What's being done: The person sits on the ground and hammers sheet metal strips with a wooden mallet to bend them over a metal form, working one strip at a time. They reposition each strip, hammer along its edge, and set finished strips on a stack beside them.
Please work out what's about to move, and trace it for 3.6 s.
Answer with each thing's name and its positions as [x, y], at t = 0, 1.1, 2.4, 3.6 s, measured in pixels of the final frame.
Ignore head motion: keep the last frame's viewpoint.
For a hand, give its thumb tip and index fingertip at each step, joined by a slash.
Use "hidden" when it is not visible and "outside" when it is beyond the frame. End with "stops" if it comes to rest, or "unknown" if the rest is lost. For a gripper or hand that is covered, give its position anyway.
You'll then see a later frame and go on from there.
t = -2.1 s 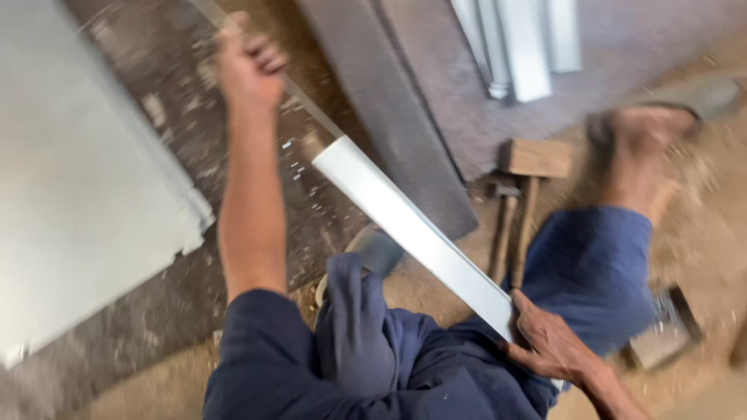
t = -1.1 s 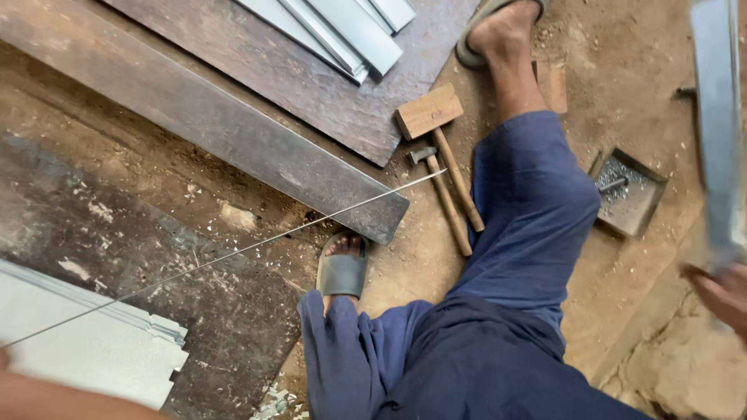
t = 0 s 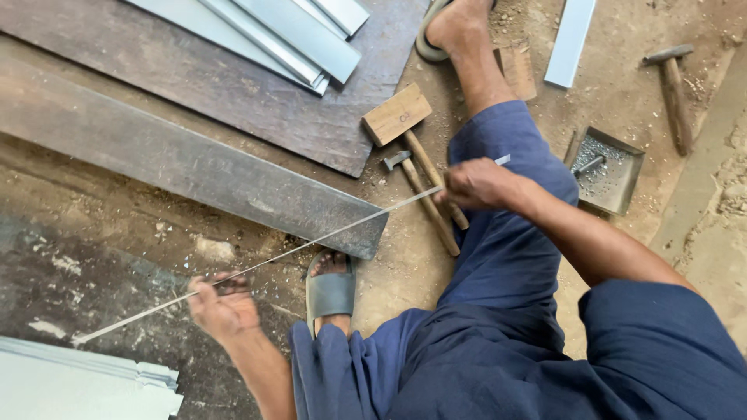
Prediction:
galvanized sheet metal strip: [306, 31] [316, 41] [168, 175] [218, 187]
thin hooked metal rod: [292, 251] [217, 165] [190, 153] [225, 195]
left hand: [196, 280]/[199, 273] [233, 158]/[191, 154] [218, 191]/[191, 211] [229, 167]/[178, 171]
right hand: [437, 197]/[456, 190] [320, 62]/[315, 46] [399, 251]/[403, 261] [369, 249]/[378, 257]

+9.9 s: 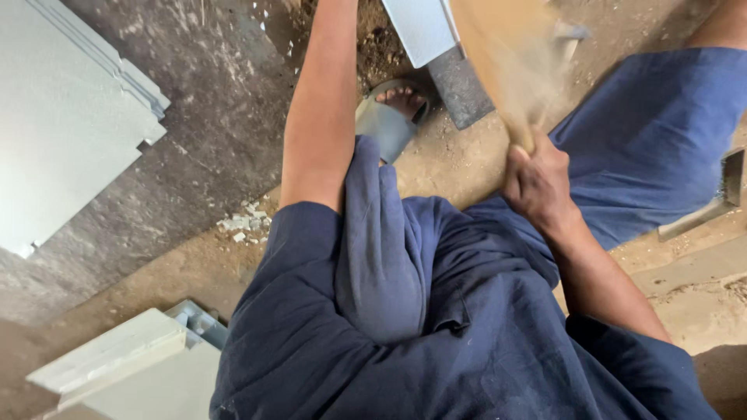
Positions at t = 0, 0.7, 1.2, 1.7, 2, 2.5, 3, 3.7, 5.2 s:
wooden mallet: [508, 70] outside outside outside outside outside outside outside outside
right hand: [518, 144]/[517, 142] [531, 61]/[522, 79] outside outside outside outside/[507, 11] outside outside outside

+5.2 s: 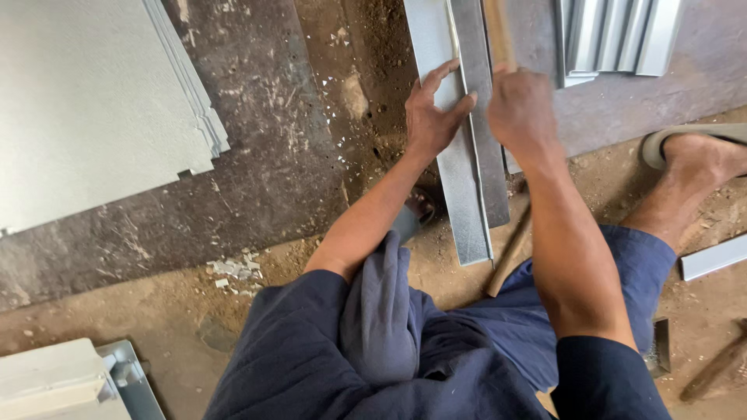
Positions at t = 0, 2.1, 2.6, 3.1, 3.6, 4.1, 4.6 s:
galvanized sheet metal strip: [446, 99] hidden hidden [443, 160] [446, 141] [442, 130] [441, 119]
thin hooked metal rod: [466, 93] hidden hidden [467, 175] [463, 144] [460, 131] [461, 121]
wooden mallet: [498, 29] [498, 172] [494, 188] [496, 168] [493, 116] [512, 103] [508, 85]
right hand: [502, 73]/[499, 107] [513, 247]/[510, 266] [507, 266]/[501, 278] [507, 246]/[502, 256] [499, 185]/[499, 213] [499, 145]/[499, 177] [509, 138]/[506, 174]

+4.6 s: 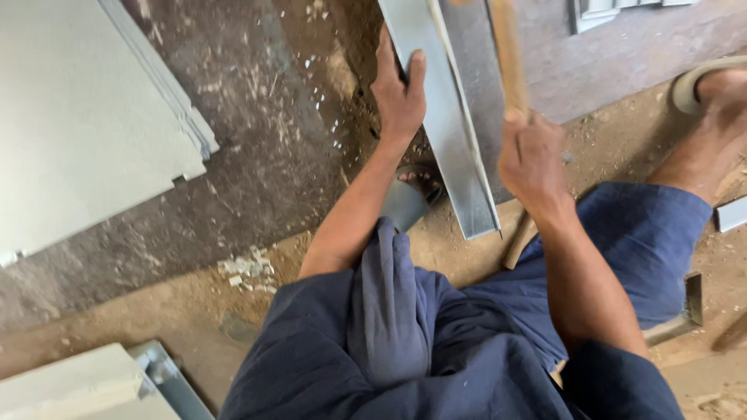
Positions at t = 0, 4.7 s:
galvanized sheet metal strip: [435, 87] [454, 90]
thin hooked metal rod: [458, 87] [473, 88]
wooden mallet: [507, 41] [531, 58]
left hand: [416, 54]/[387, 22] [419, 4]/[413, 6]
right hand: [512, 103]/[512, 142] [515, 131]/[517, 146]

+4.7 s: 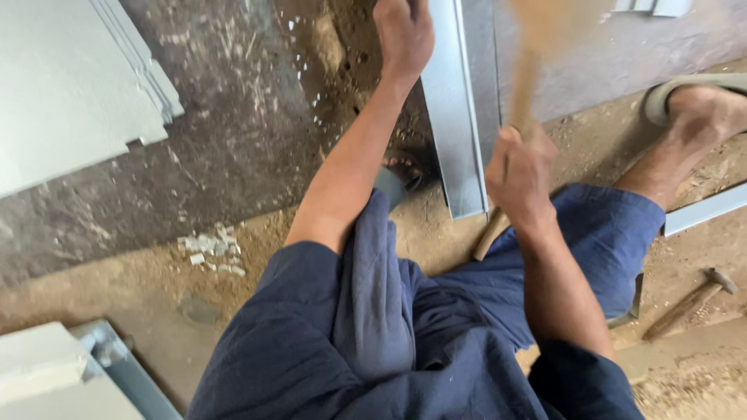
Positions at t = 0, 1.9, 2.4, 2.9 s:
galvanized sheet metal strip: [447, 76] [434, 98] [471, 133] [405, 147]
thin hooked metal rod: [467, 76] [475, 110] [270, 82] [275, 111]
wooden mallet: [535, 52] [606, 190] [606, 190] hidden
right hand: [509, 128]/[507, 143] [517, 180]/[532, 194] unknown

